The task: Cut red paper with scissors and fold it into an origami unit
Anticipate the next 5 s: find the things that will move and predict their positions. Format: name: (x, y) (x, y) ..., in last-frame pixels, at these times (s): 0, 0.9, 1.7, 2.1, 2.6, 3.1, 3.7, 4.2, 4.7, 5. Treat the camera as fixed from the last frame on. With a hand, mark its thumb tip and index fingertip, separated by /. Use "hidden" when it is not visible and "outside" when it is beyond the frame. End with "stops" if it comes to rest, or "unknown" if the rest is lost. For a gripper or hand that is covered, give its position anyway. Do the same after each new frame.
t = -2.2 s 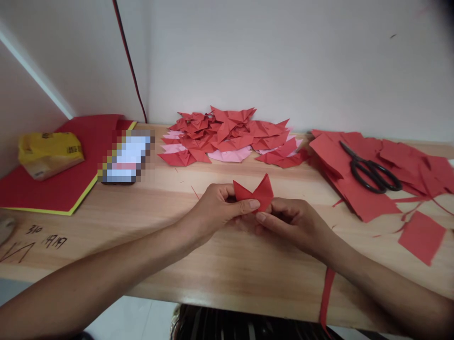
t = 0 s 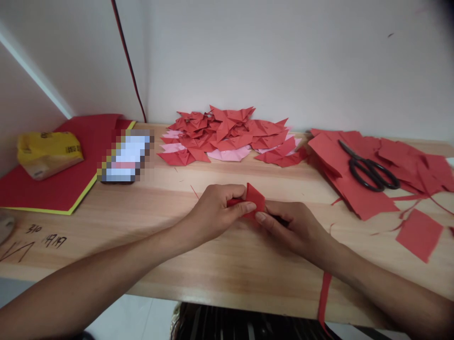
folded red origami piece: (253, 199) (254, 211) (255, 201) (255, 203) (255, 201) (254, 200) (254, 200) (254, 197) stops
left hand: (257, 207)/(260, 213) (258, 221)/(249, 229) (257, 210)/(258, 214) (259, 211)/(263, 213) (259, 208)/(261, 215) (258, 208)/(258, 215) (256, 204)/(253, 215) (255, 207)/(254, 215) (251, 213)/(259, 211) (254, 208)/(254, 214)
right hand: (257, 220)/(264, 230) (258, 213)/(272, 228) (259, 219)/(264, 230) (259, 218)/(267, 230) (260, 217)/(269, 231) (258, 218)/(261, 228) (260, 215)/(270, 228) (259, 214)/(262, 223) (259, 213)/(265, 225) (260, 212)/(258, 221)

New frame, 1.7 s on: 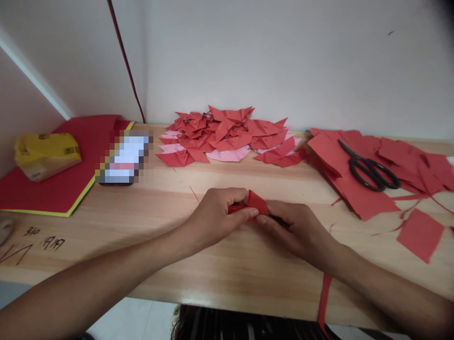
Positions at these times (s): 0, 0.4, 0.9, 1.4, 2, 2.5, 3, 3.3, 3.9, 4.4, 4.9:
right hand: (258, 220)/(264, 231) (258, 219)/(267, 231) (259, 218)/(268, 232) (258, 219)/(261, 229) (260, 216)/(270, 230) (258, 215)/(261, 224) (258, 214)/(264, 226) (260, 213)/(257, 222) (258, 215)/(257, 224) (258, 213)/(264, 225) (257, 214)/(259, 224)

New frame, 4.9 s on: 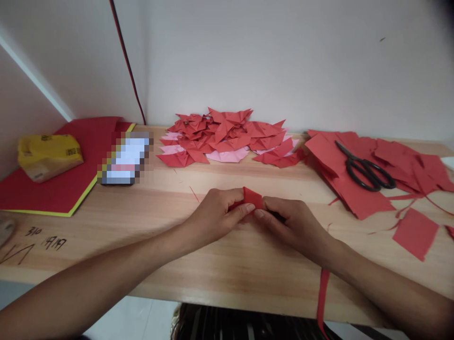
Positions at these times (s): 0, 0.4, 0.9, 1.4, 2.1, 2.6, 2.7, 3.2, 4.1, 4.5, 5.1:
folded red origami piece: (252, 199) (252, 198) (251, 198) (251, 198) (252, 199) (252, 199) (253, 200) (246, 206) (252, 211) (251, 210) (249, 202)
left hand: (254, 207)/(252, 218) (253, 208)/(251, 218) (253, 208)/(251, 217) (253, 208)/(250, 217) (253, 211)/(255, 215) (254, 210)/(256, 216) (254, 209)/(257, 214) (257, 215)/(254, 224) (257, 218)/(255, 226) (256, 217)/(258, 222) (255, 209)/(254, 217)
right hand: (256, 214)/(258, 224) (257, 214)/(262, 226) (256, 213)/(263, 226) (257, 213)/(259, 224) (256, 215)/(258, 226) (257, 215)/(262, 227) (257, 214)/(261, 226) (254, 221)/(267, 232) (259, 213)/(264, 224) (257, 214)/(270, 226) (257, 214)/(265, 225)

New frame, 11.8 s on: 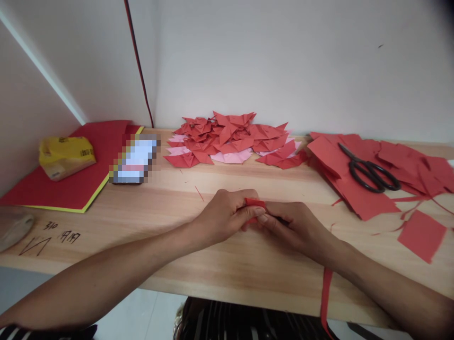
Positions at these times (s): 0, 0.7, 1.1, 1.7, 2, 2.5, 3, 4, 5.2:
folded red origami piece: (254, 206) (252, 196) (254, 199) (252, 170) (251, 164) (255, 172) (253, 168) (262, 156) (257, 153)
left hand: (267, 211)/(262, 221) (265, 208)/(261, 207) (276, 200)/(258, 205) (268, 161)/(254, 182) (261, 155)/(251, 178) (269, 167)/(261, 176) (265, 162)/(258, 172) (264, 163)/(257, 168) (255, 150)/(245, 165)
right hand: (259, 218)/(254, 227) (265, 205)/(267, 220) (268, 205)/(273, 223) (265, 169)/(269, 181) (262, 158)/(266, 172) (267, 156)/(269, 172) (267, 156)/(266, 174) (271, 153)/(270, 168) (266, 164)/(260, 156)

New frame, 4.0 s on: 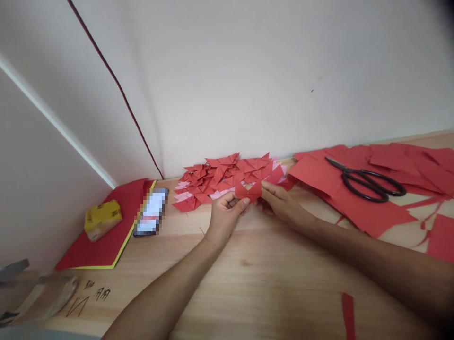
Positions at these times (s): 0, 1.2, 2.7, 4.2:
left hand: (250, 199)/(247, 203) (239, 190)/(236, 203) (244, 201)/(239, 206) (251, 204)/(247, 210)
right hand: (255, 189)/(260, 201) (253, 199)/(246, 193) (253, 197)/(252, 196) (250, 201)/(258, 210)

